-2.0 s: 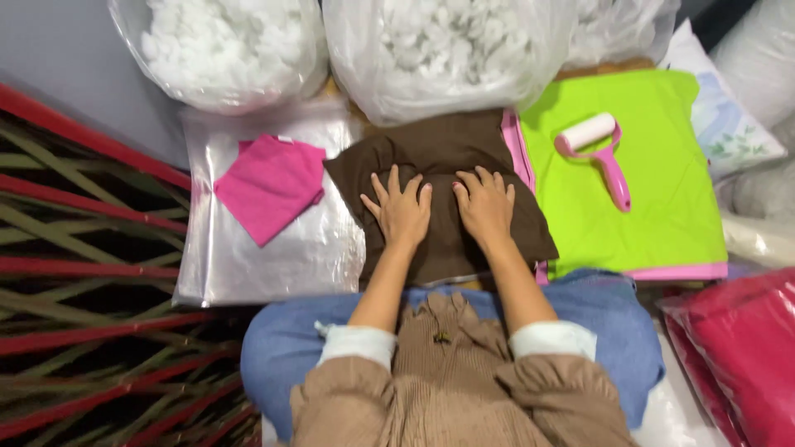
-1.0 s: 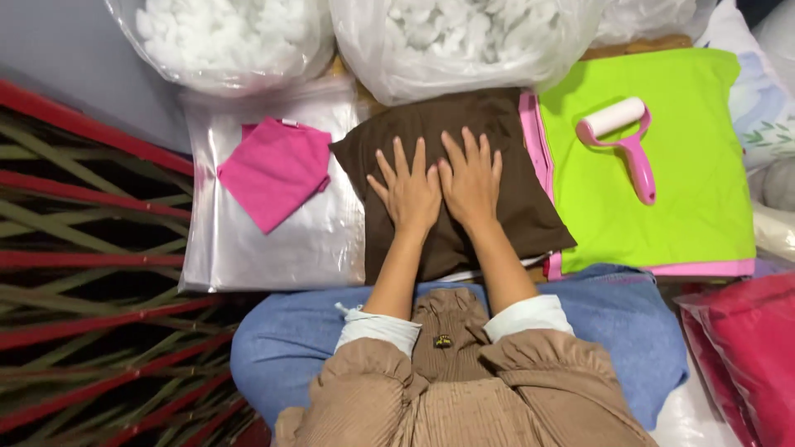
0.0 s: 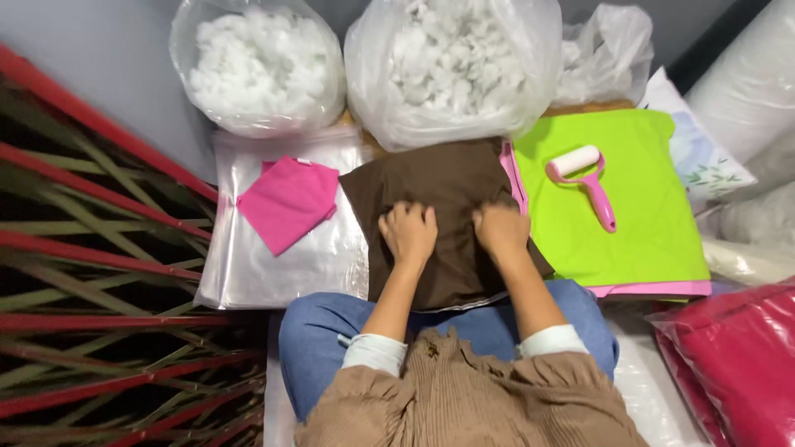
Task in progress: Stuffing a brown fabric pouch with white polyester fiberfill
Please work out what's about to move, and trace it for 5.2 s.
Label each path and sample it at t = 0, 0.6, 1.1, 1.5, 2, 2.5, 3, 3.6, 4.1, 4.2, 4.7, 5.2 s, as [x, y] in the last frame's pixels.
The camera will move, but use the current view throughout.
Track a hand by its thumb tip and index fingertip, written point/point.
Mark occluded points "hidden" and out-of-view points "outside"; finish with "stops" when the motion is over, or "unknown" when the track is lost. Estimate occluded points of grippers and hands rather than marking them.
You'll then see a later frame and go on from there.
brown fabric pouch: [442, 223] [444, 218] [452, 224] [451, 213] [448, 211] [446, 209] [444, 219] [456, 219] [452, 208] [450, 211] [447, 218] [450, 207]
left hand: [432, 211]/[424, 214] [407, 189]/[373, 175] [408, 190]/[370, 162] [434, 192]/[417, 173] [428, 164]/[412, 148] [431, 201]/[421, 177] [429, 247]/[415, 226] [451, 208]/[439, 180] [437, 175]/[423, 155] [430, 180]/[413, 162] [422, 161]/[411, 149] [436, 192]/[426, 171]
right hand: [478, 219]/[487, 216] [451, 190]/[463, 155] [500, 196]/[507, 192] [453, 185]/[458, 164] [442, 162]/[455, 140] [440, 196]/[446, 172] [459, 238]/[468, 212] [462, 209]/[464, 187] [451, 178]/[455, 154] [460, 177]/[472, 155] [444, 157]/[457, 140] [445, 189]/[451, 166]

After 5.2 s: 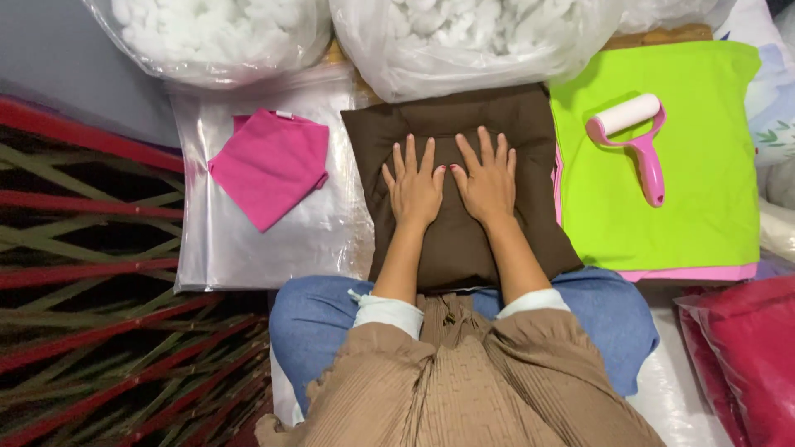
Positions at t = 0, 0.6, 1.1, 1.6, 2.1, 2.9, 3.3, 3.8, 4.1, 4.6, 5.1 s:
brown fabric pouch: [457, 186] [455, 192] [462, 192] [486, 187] [484, 264] [448, 204] [439, 192] [438, 186] [446, 190] [442, 194] [437, 190]
left hand: [442, 168]/[430, 141] [422, 223]/[398, 198] [453, 271]/[452, 265] [468, 166]/[433, 162] [317, 177]/[321, 177] [446, 203]/[432, 167] [430, 175]/[410, 153] [425, 131]/[405, 104] [424, 129]/[399, 111] [433, 149]/[417, 120] [424, 199]/[416, 169]
right hand: [452, 166]/[460, 136] [496, 212]/[512, 186] [480, 286]/[489, 249] [608, 173]/[596, 162] [705, 196]/[683, 158] [474, 214]/[480, 170] [471, 171]/[481, 145] [443, 123]/[452, 97] [460, 125]/[470, 106] [442, 142]/[443, 116] [451, 199]/[452, 167]

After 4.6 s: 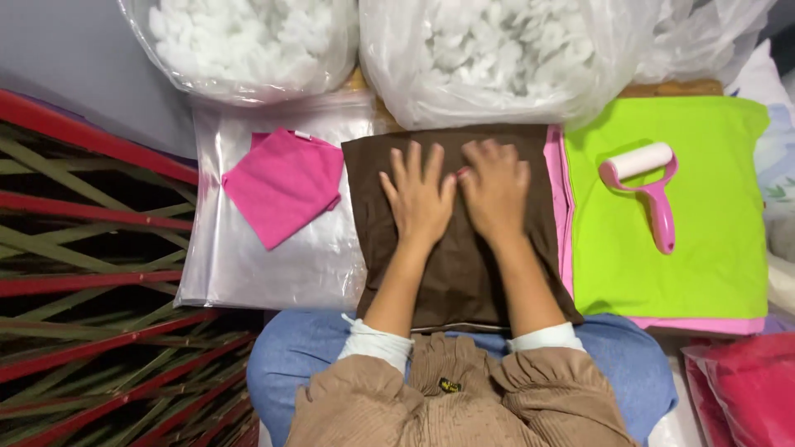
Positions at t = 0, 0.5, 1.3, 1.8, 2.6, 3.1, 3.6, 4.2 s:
brown fabric pouch: [457, 226] [453, 221] [458, 230] [461, 224] [458, 221] [460, 217] [462, 214] [452, 207]
left hand: [453, 180]/[438, 149] [438, 229]/[432, 198] [449, 222]/[437, 196] [435, 176]/[415, 152] [437, 200]/[416, 177] [455, 206]/[446, 186] [442, 158]/[438, 146] [419, 198]/[400, 175]
right hand: [462, 172]/[464, 146] [465, 231]/[470, 199] [469, 233]/[474, 206] [485, 175]/[500, 148] [497, 200]/[512, 176] [488, 205]/[494, 180] [452, 161]/[452, 139] [507, 205]/[518, 179]

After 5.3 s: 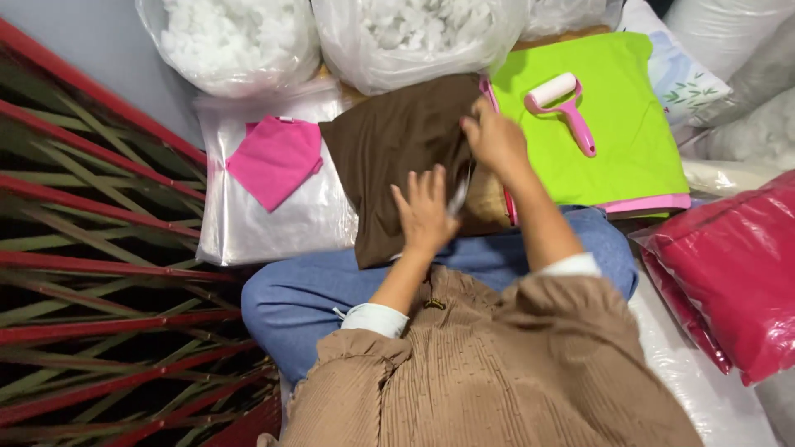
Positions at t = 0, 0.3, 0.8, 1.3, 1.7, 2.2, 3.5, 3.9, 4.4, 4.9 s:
brown fabric pouch: [404, 161] [463, 89] [467, 26] [420, 116] [417, 109] [437, 119] [423, 131] [409, 101] [403, 149] [420, 136]
left hand: [446, 214]/[435, 168] [279, 176]/[285, 155] [293, 46]/outside [355, 154]/[369, 148] [335, 96]/[336, 88] [346, 133]/[354, 135] [376, 157]/[365, 166] [296, 95]/[293, 108] [337, 179]/[342, 180] [345, 195]/[349, 193]
right hand: [470, 124]/[480, 116] [632, 2]/outside outside [517, 110]/[514, 94] [513, 123]/[499, 119] [523, 111]/[513, 93] [456, 174]/[459, 157] [522, 64]/[516, 63] [494, 174]/[486, 162] [508, 164]/[495, 150]

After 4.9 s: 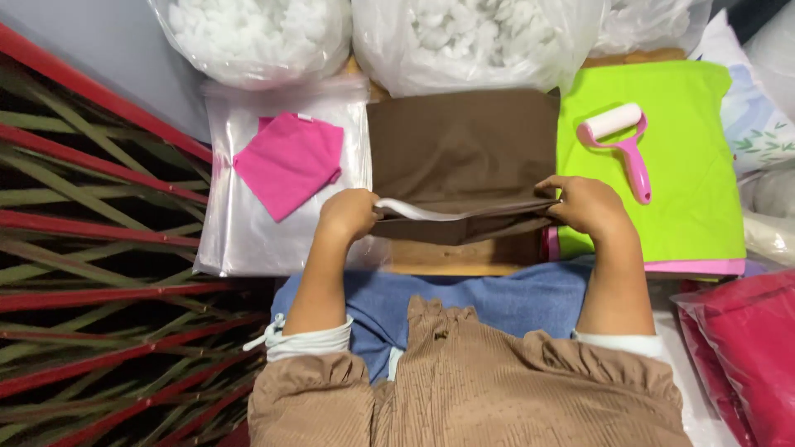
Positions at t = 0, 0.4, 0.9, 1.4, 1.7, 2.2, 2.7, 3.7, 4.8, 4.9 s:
brown fabric pouch: [462, 164] [470, 164] [449, 173] [469, 182] [485, 232] [456, 139] [457, 150] [440, 158] [452, 161] [451, 170]
left hand: [371, 218]/[375, 214] [388, 155]/[394, 140] [395, 208]/[390, 207] [398, 153]/[399, 135] [375, 209]/[405, 176] [387, 208]/[389, 201] [394, 154]/[394, 140] [374, 217]/[381, 202] [396, 162]/[399, 152] [398, 178]/[398, 176]
right hand: [557, 212]/[544, 191] [566, 137]/[556, 132] [552, 186]/[545, 177] [533, 206]/[532, 154] [587, 189]/[572, 171] [545, 202]/[534, 187] [540, 147]/[541, 122] [542, 210]/[528, 169] [528, 155]/[533, 151] [523, 181]/[530, 179]

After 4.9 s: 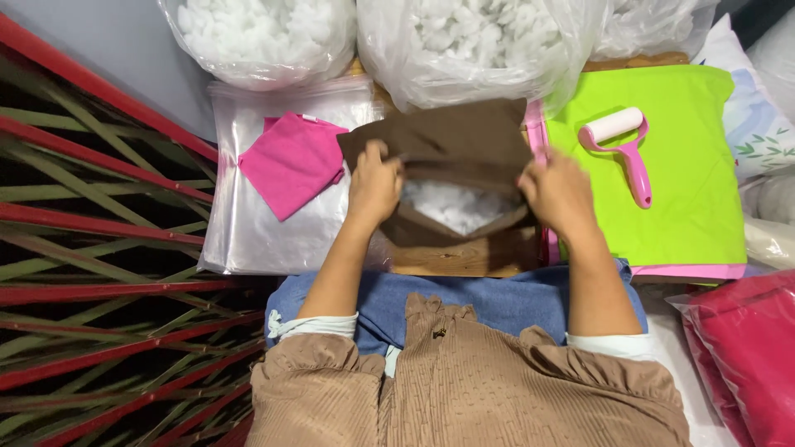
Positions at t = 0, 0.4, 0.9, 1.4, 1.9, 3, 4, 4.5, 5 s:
brown fabric pouch: [450, 169] [449, 173] [454, 172] [462, 184] [453, 160] [466, 166] stops
left hand: [398, 178]/[397, 176] [388, 188]/[389, 187] [396, 166]/[402, 174] [401, 195]/[405, 202] [391, 187]/[400, 163] [456, 82]/[454, 55] [460, 26]/[476, 3] outside [444, 2]/[446, 5]
right hand: [521, 179]/[528, 178] [513, 171]/[520, 173] [498, 163]/[512, 151] [535, 200]/[518, 207] [523, 182]/[517, 169] [496, 100]/[493, 71] [506, 16]/outside [467, 24]/[459, 1] unknown

